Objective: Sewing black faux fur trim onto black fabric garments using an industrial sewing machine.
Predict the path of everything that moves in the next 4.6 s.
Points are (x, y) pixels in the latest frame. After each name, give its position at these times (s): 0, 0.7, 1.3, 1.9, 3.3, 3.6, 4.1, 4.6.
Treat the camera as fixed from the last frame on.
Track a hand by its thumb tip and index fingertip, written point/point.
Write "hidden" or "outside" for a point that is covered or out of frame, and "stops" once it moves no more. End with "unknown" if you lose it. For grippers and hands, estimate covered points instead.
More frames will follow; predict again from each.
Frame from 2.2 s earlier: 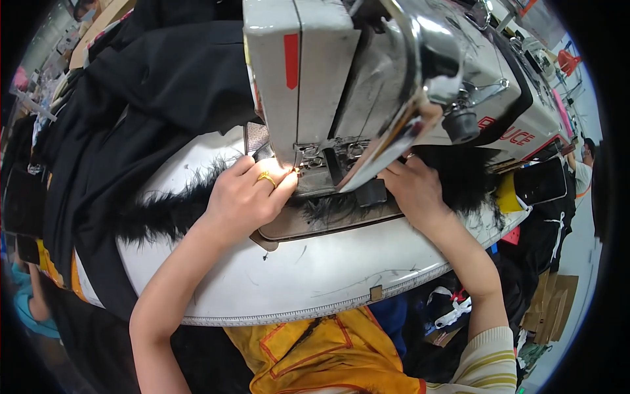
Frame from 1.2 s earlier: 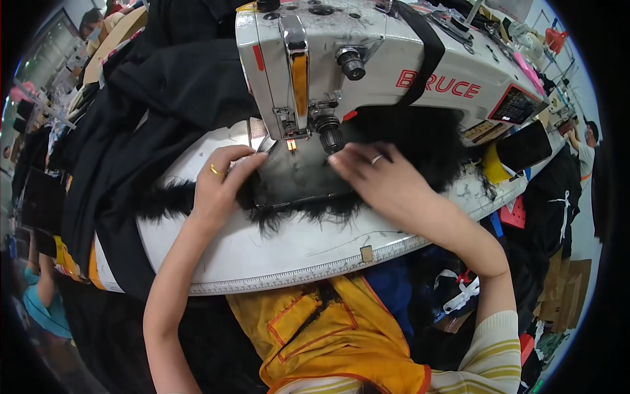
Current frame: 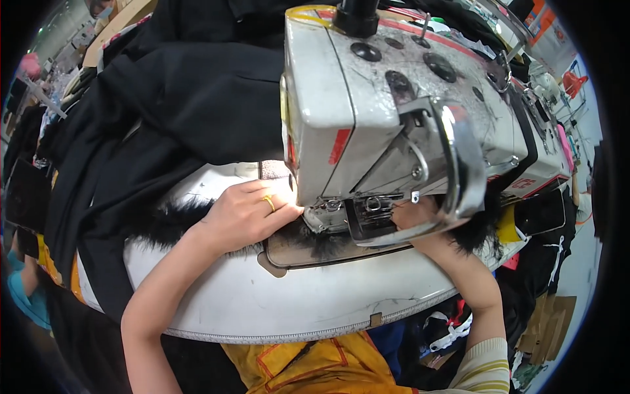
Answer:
black garment with fur-trimmed edge: (187, 108) (198, 108) (181, 118) (160, 123) (157, 153) (167, 166) (177, 126) (177, 132)
short black fur trim piece: (172, 222) (175, 218) (190, 207) (187, 211) (368, 268) (385, 271) (421, 276) hidden
left hand: (279, 220)/(294, 213) (282, 215)/(300, 205) (294, 223)/(300, 212) (301, 200)/(312, 183) (279, 234)/(291, 224) (285, 238)/(299, 226) (283, 222)/(300, 212) (284, 205)/(299, 199)
right hand: (384, 214)/(382, 207) (381, 207)/(390, 198) (392, 213)/(359, 204) (302, 206)/(289, 183) (349, 225)/(345, 209) (358, 272)/(337, 254) (349, 224)/(343, 220) unknown

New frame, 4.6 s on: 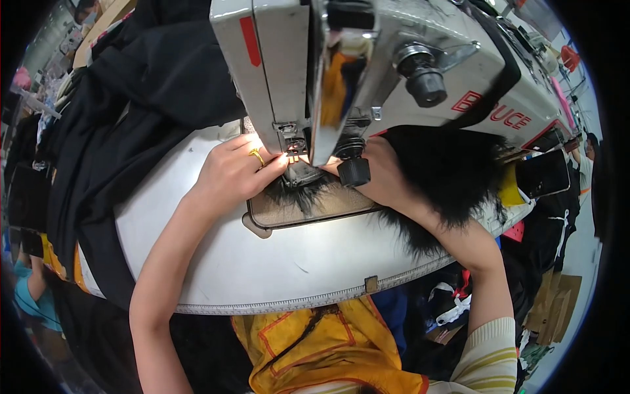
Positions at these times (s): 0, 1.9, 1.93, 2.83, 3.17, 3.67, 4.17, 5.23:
black garment with fur-trimmed edge: (153, 98) (154, 107) (154, 107) (154, 107) (154, 107) (170, 92) (159, 73) (79, 125)
short black fur trim piece: hidden (167, 292) (160, 291) outside (392, 368) (400, 248) hidden hidden
small metal thread snips: hidden (268, 201) (270, 201) (492, 175) hidden hidden hidden hidden
left hand: (269, 168)/(283, 160) (232, 189)/(237, 171) (230, 186)/(231, 170) (275, 283)/(282, 276) (365, 321)/(382, 307) (255, 140)/(268, 118) (52, 116)/(68, 96) unknown

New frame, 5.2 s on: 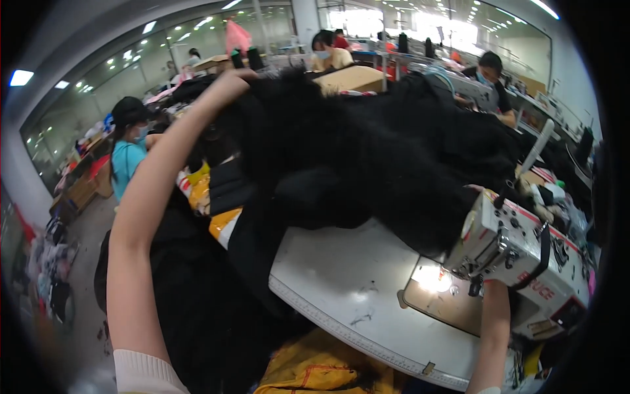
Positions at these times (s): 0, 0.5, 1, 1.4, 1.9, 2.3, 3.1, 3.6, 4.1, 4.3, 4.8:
black garment with fur-trimmed edge: (345, 163) (372, 228) (348, 174) (341, 185) (326, 185) (312, 177) (300, 201) (331, 183) (332, 186) (324, 183) (353, 166)
short black fur trim piece: hidden hidden hidden (458, 302) (495, 289) stops
long black fur trim strip: hidden hidden hidden hidden (415, 257) (407, 237) (373, 314) (408, 357) (347, 313) (337, 288) (393, 341)
left hand: (254, 95)/(268, 89) (426, 232)/(428, 240) (284, 135)/(287, 142) (298, 195)/(303, 189) (332, 247)/(334, 211) (328, 217)/(326, 193) (346, 251)/(352, 232) (285, 207)/(298, 191) (300, 219)/(305, 200) (301, 215)/(308, 197) (318, 166)/(322, 157)
right hand: (470, 218)/(462, 203) (447, 195)/(446, 182) (453, 221)/(450, 197) (471, 298)/(466, 284) (424, 199)/(427, 200) (417, 196)/(418, 182) (354, 261)/(359, 263) (387, 341)/(379, 330) (328, 234)/(324, 221) (355, 238)/(343, 223) (392, 303)/(384, 284)

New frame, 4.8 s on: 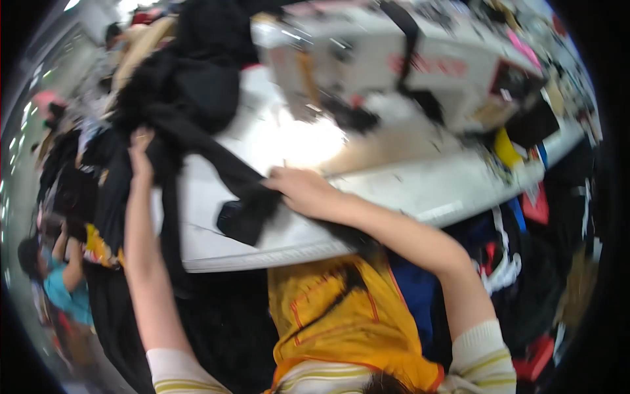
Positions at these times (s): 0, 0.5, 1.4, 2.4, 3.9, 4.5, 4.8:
black garment with fur-trimmed edge: (182, 108) (168, 152) (207, 146) stops
long black fur trim strip: (330, 225) (475, 206) (337, 253) (295, 252) (312, 281) (338, 250) (370, 244)
scissors with yellow and red handles: hidden hidden hidden hidden hidden (533, 146) (486, 274)
left hand: (155, 135)/(153, 125) (117, 170)/(132, 142) (279, 268)/(283, 254) (229, 267)/(222, 260) (203, 235)/(211, 216) (339, 229)/(336, 209) (382, 233)/(376, 208)
right hand: (295, 192)/(271, 181) (509, 187)/(502, 183) (379, 249)/(374, 238) (401, 232)/(388, 226) (472, 205)/(477, 189) (529, 141)/(534, 129) (469, 271)/(479, 243)

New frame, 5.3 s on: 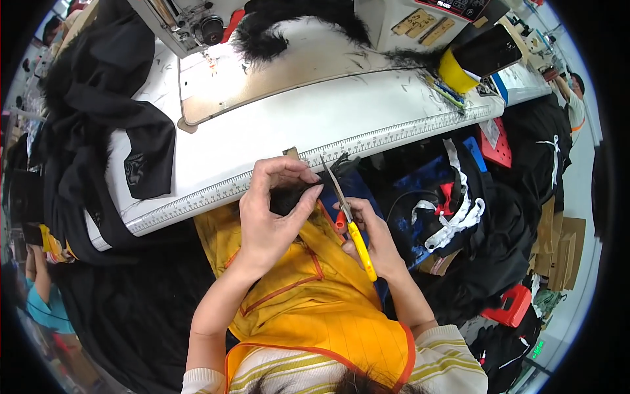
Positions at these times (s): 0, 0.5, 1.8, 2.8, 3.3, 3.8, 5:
long black fur trim strip: (290, 197) (299, 199) (324, 157) (206, 95) (226, 96) (224, 94) (218, 83)
left hand: (316, 189)/(298, 166) (327, 191)/(311, 171) (306, 134)/(306, 121) (197, 132)/(208, 111) (214, 100)/(212, 93) (216, 98)/(210, 92) (209, 87)/(208, 79)
right hand: (333, 249)/(340, 204) (335, 243)/(347, 203) (341, 175)/(335, 137) (264, 92)/(243, 75) (248, 101)/(233, 90) (241, 92)/(237, 83) (238, 75)/(254, 74)

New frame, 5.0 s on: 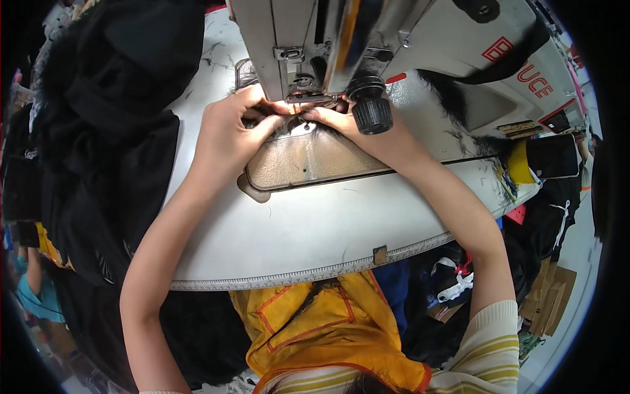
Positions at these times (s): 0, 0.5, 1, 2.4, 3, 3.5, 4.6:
black garment with fur-trimmed edge: (113, 103) (113, 103) (113, 103) (89, 144) (78, 169) (66, 193) (96, 127)
long black fur trim strip: (290, 118) (279, 105) (274, 62) (223, 203) (237, 221) (244, 216) (320, 87)
left hand: (278, 122)/(278, 109) (267, 106)/(262, 98) (275, 135)/(270, 103) (219, 217)/(223, 202) (175, 219)/(148, 197) (235, 263)/(236, 257) (287, 119)/(283, 115)
right hand: (320, 115)/(338, 116) (322, 105)/(330, 98) (333, 89)/(336, 75) (284, 245)/(275, 229) (292, 244)/(272, 238) (282, 241)/(256, 225) (371, 110)/(344, 97)

